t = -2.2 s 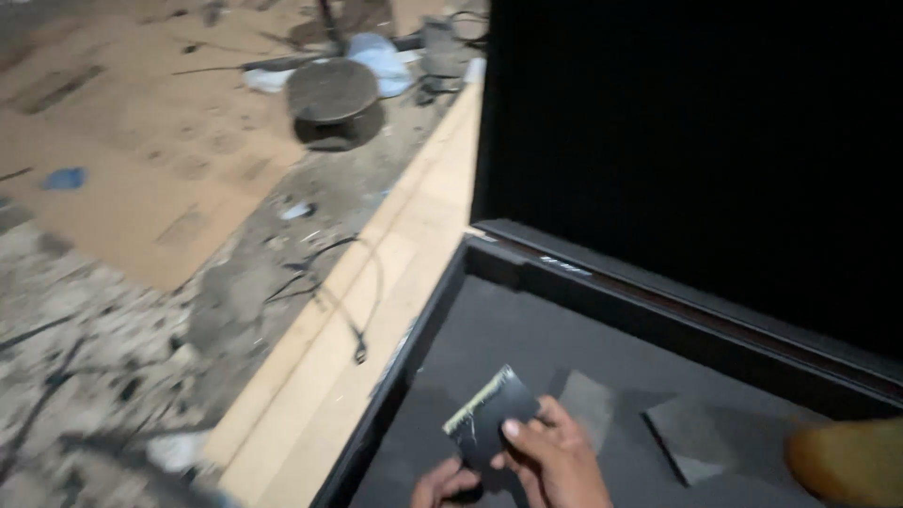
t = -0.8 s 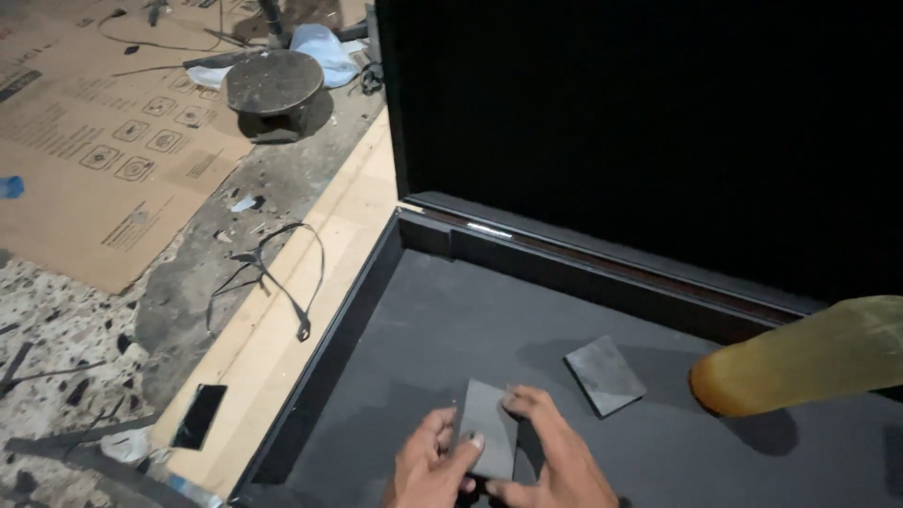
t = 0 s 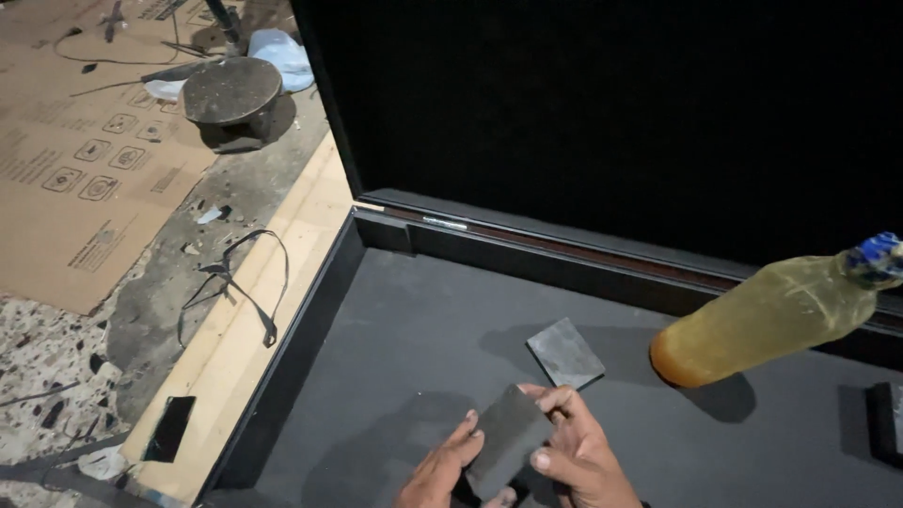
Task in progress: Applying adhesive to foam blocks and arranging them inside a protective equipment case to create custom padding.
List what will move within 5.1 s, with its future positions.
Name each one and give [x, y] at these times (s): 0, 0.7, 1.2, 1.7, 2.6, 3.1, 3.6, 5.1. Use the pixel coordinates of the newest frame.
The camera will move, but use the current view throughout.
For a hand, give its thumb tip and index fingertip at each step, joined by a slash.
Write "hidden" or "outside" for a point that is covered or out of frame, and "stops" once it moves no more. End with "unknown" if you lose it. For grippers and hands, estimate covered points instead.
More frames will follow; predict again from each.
gray foam block: [505, 440] [376, 314] [361, 265] [358, 253] stops
left hand: [511, 491]/[489, 427] [376, 338]/[363, 327] [344, 292]/[346, 269] [343, 277]/[345, 256] [347, 285]/[327, 268] [347, 287]/[325, 272] [348, 288]/[327, 270] [349, 289]/[329, 283]
right hand: [535, 436]/[541, 413] [387, 374]/[391, 331] [376, 309]/[372, 280] [371, 296]/[371, 271] [370, 300]/[367, 272] [370, 300]/[365, 271] [370, 300]/[367, 271] [378, 273]/[378, 256]

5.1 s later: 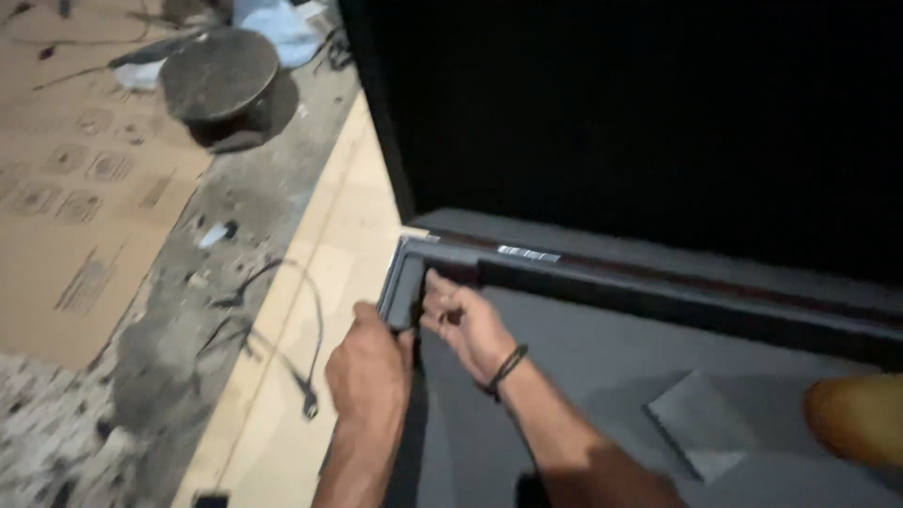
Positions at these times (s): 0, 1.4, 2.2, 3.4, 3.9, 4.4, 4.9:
gray foam block: [701, 426] outside outside outside outside outside outside
left hand: [406, 343]/[381, 338] outside outside outside outside outside outside
right hand: [439, 317]/[433, 290] outside/[569, 506] outside outside outside outside outside

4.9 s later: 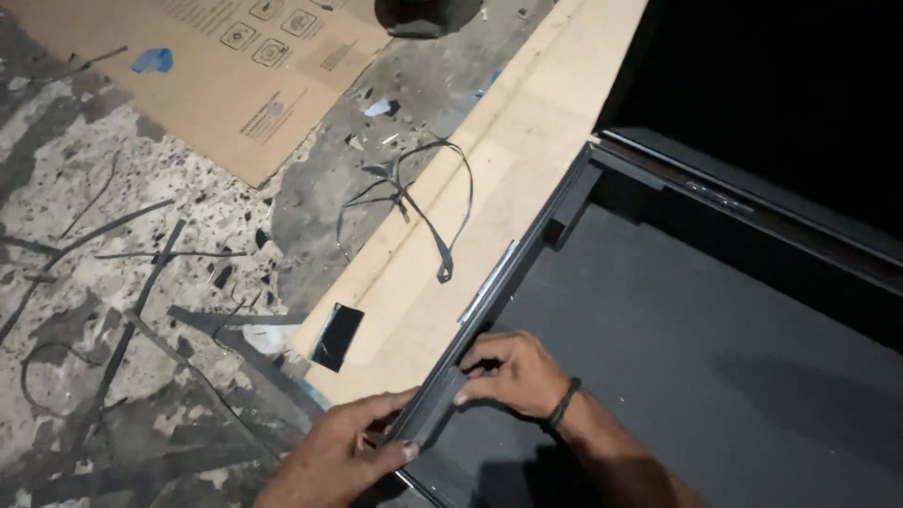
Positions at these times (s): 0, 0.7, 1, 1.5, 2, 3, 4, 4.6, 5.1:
gray foam block: [433, 409] [435, 407] [433, 410] [432, 409] [440, 404] [450, 420] [460, 412] [453, 412] [441, 408]
left hand: [412, 440]/[426, 386] [408, 429]/[405, 404] [409, 425]/[401, 399] [414, 415]/[413, 392] [413, 411]/[417, 388] [415, 410]/[423, 393] [447, 445]/[426, 394] [436, 441]/[428, 395] [428, 436]/[428, 401]
right hand: [453, 399]/[461, 371] [484, 358]/[470, 355] [439, 388]/[446, 362] [442, 378]/[454, 384] [453, 384]/[464, 391] [465, 416]/[462, 398] [476, 424]/[481, 359] [450, 433]/[470, 379] [445, 416]/[462, 374]

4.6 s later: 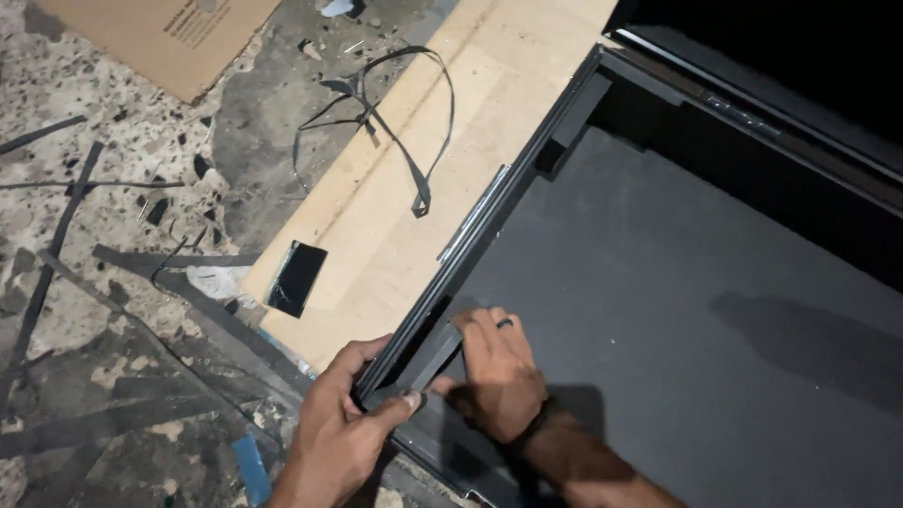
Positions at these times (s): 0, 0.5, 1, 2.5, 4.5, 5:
left hand: [415, 392]/[405, 342] [405, 387]/[405, 348] [402, 383]/[408, 344] [384, 369]/[397, 337] unknown
right hand: [430, 385]/[453, 324] [425, 366]/[444, 319] [450, 314]/[467, 329] [408, 374]/[447, 324] outside outside

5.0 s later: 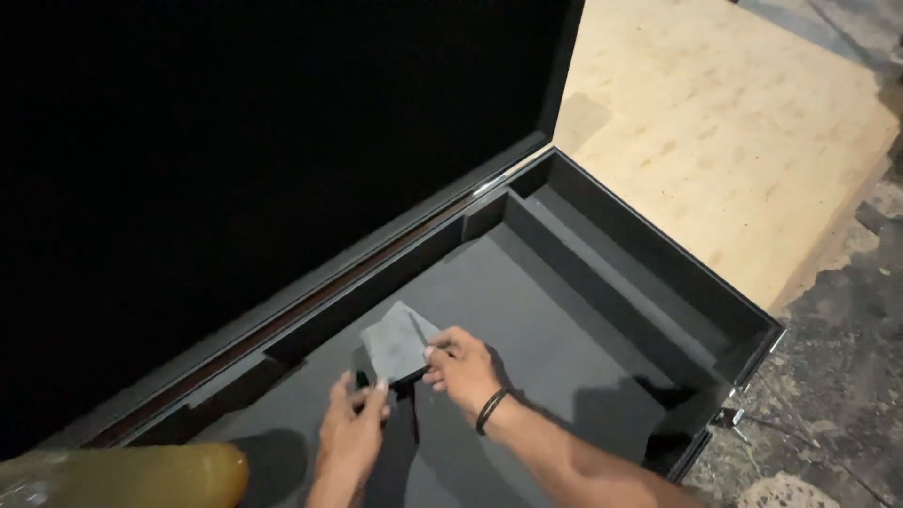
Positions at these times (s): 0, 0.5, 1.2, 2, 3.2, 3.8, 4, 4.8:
gray foam block: [404, 339] [499, 316] [530, 225] [523, 217] [526, 221] [527, 205] [528, 207] [508, 221]
left hand: [380, 390]/[347, 382] [522, 335]/[463, 281] [537, 231]/[499, 215] [529, 223]/[495, 219] [533, 226]/[512, 232] [537, 218]/[498, 211] [539, 222]/[496, 206] [512, 244]/[494, 247]
right hand: [430, 352]/[429, 349] [542, 314]/[523, 318] [549, 248]/[543, 254] [534, 263]/[537, 252] [606, 264]/[600, 241] [583, 285]/[588, 269] [588, 285]/[586, 262] [580, 278]/[579, 270]

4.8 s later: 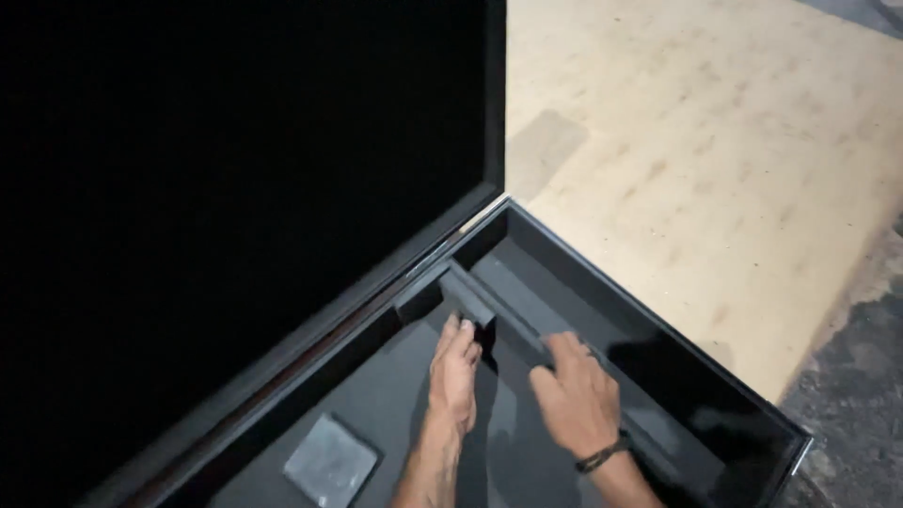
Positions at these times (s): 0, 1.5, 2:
gray foam block: [467, 301] [486, 308] [486, 308]
gray foam block: [332, 460] [600, 502] [639, 506]
left hand: [472, 328]/[460, 320] outside/[596, 462] outside/[641, 501]
right hand: [551, 377]/[553, 362] [793, 429]/[793, 396] [765, 449]/[762, 421]

